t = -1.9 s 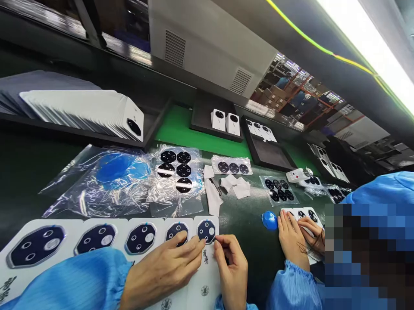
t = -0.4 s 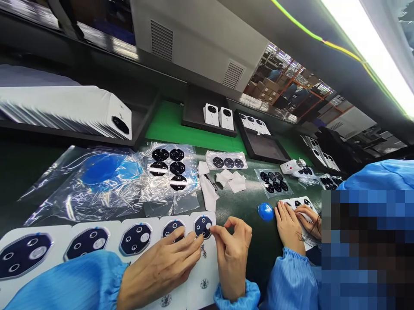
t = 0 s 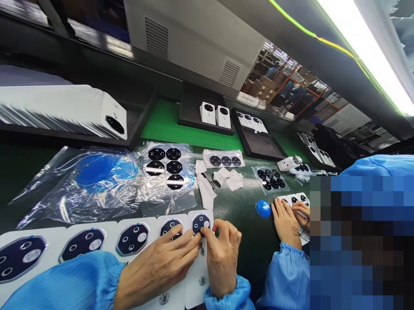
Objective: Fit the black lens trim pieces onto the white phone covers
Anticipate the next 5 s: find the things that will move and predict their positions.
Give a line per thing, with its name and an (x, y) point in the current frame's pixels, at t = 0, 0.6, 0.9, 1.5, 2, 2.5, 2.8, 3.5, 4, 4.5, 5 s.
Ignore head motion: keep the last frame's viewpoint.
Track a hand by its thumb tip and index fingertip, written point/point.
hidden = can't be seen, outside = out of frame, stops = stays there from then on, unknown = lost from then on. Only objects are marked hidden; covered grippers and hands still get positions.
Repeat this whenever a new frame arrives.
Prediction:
small black wad: (201, 231) (202, 232) (206, 228) (201, 232) (223, 226) (213, 231) (211, 229) (196, 224) (194, 225) (199, 222) (198, 224)
left hand: (196, 251)/(198, 252) (197, 251)/(199, 251) (196, 252)/(200, 251) (195, 252)/(199, 251) (196, 253)/(198, 252) (186, 240)/(189, 243) (185, 239)/(189, 243) (183, 238)/(188, 246) (183, 238)/(188, 246) (183, 238)/(188, 248) (184, 241)/(186, 245)
right hand: (210, 230)/(198, 227) (208, 230)/(197, 228) (208, 229)/(198, 228) (211, 229)/(200, 231) (226, 225)/(219, 227) (216, 228)/(210, 236) (210, 228)/(209, 220) (204, 220)/(197, 223) (205, 220)/(198, 225) stops

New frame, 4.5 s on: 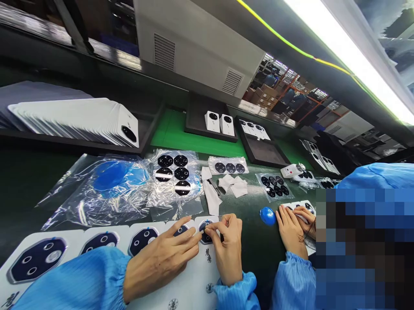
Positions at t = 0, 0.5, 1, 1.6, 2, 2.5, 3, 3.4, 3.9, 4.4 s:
small black wad: (205, 228) (204, 229) (203, 229) (203, 228) (203, 228) (203, 227) (204, 227) (207, 225) (220, 238) hidden
right hand: (211, 226)/(205, 230) (209, 227)/(203, 232) (207, 227)/(203, 233) (206, 226)/(205, 236) (207, 226)/(204, 235) (206, 225)/(203, 236) (206, 225)/(204, 233) (210, 224)/(207, 232) (222, 230)/(226, 229) (217, 241)/(202, 229)

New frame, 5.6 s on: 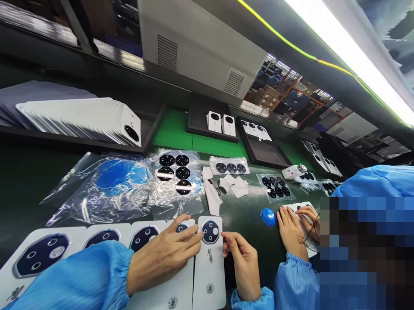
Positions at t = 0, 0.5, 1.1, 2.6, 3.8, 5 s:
small black wad: (224, 238) (217, 235) (214, 234) hidden hidden hidden
left hand: (193, 243)/(199, 248) (196, 232)/(201, 240) (200, 220)/(205, 226) (203, 222)/(205, 225) (204, 220)/(205, 224) (205, 219)/(205, 223)
right hand: (227, 233)/(218, 236) (217, 233)/(215, 238) (217, 235)/(213, 237) (216, 228)/(207, 232) (221, 227)/(210, 232) (220, 225)/(209, 232)

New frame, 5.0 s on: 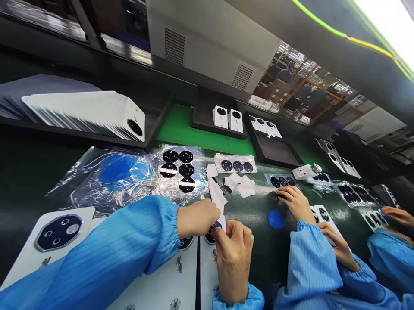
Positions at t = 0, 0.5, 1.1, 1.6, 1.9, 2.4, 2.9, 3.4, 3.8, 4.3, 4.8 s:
small black wad: hidden hidden (229, 250) hidden hidden hidden (224, 251) (209, 259) (193, 248) (177, 243) (181, 243)
left hand: (208, 219)/(208, 223) (206, 219)/(208, 223) (205, 218)/(206, 226) (200, 239)/(201, 241) (198, 239)/(201, 240) (198, 239)/(200, 240) (162, 249)/(175, 251) (157, 259)/(172, 256) (157, 262)/(172, 258) (159, 263)/(172, 257) (160, 267)/(175, 259)
right hand: (224, 228)/(212, 234) (225, 226)/(215, 233) (228, 248)/(228, 250) (217, 251)/(209, 251) (215, 248)/(208, 248) (213, 247)/(206, 245) (228, 254)/(220, 245) (212, 257)/(211, 261) (198, 245)/(195, 249) (213, 230)/(204, 232) (209, 229)/(211, 215)

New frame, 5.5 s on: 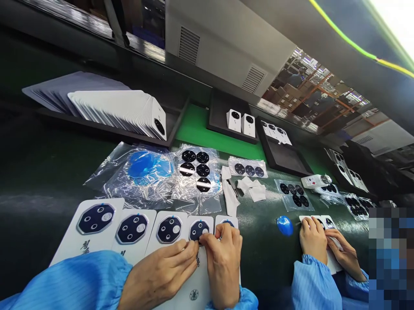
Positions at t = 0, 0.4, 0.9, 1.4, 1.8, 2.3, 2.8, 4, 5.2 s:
small black wad: (200, 240) (217, 232) (215, 239) (203, 232) (194, 232) (198, 232) (197, 232) (194, 278) (164, 234)
left hand: (189, 261)/(196, 255) (190, 258)/(196, 256) (185, 248)/(193, 246) (184, 248)/(192, 245) (183, 248)/(191, 246) (183, 251)/(190, 248) (183, 250)/(190, 248) (129, 269)/(152, 263) (140, 259)/(162, 251)
right hand: (211, 236)/(203, 242) (222, 229)/(215, 235) (220, 234)/(215, 244) (209, 229)/(204, 238) (206, 230)/(198, 233) (206, 227)/(198, 232) (206, 226)/(198, 233) (198, 274)/(189, 273) (181, 229)/(165, 233)

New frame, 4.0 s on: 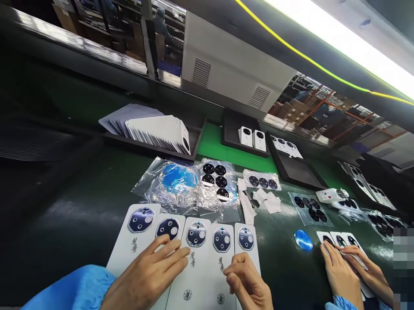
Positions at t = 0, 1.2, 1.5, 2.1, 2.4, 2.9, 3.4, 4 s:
small black wad: (226, 275) (194, 238) (202, 233) (196, 236) (194, 236) (209, 243) (192, 227) (188, 229)
left hand: (179, 259)/(190, 260) (183, 254)/(194, 252) (185, 255)/(194, 252) (183, 256)/(195, 252) (181, 255)/(195, 252) (175, 245)/(188, 246) (177, 241)/(188, 244) (176, 240)/(188, 243)
right hand: (230, 270)/(220, 271) (208, 234)/(195, 236) (209, 229)/(200, 233) (206, 233)/(197, 237) (205, 231)/(195, 235) (216, 238)/(210, 244) (203, 224)/(194, 229) (201, 224)/(191, 228)

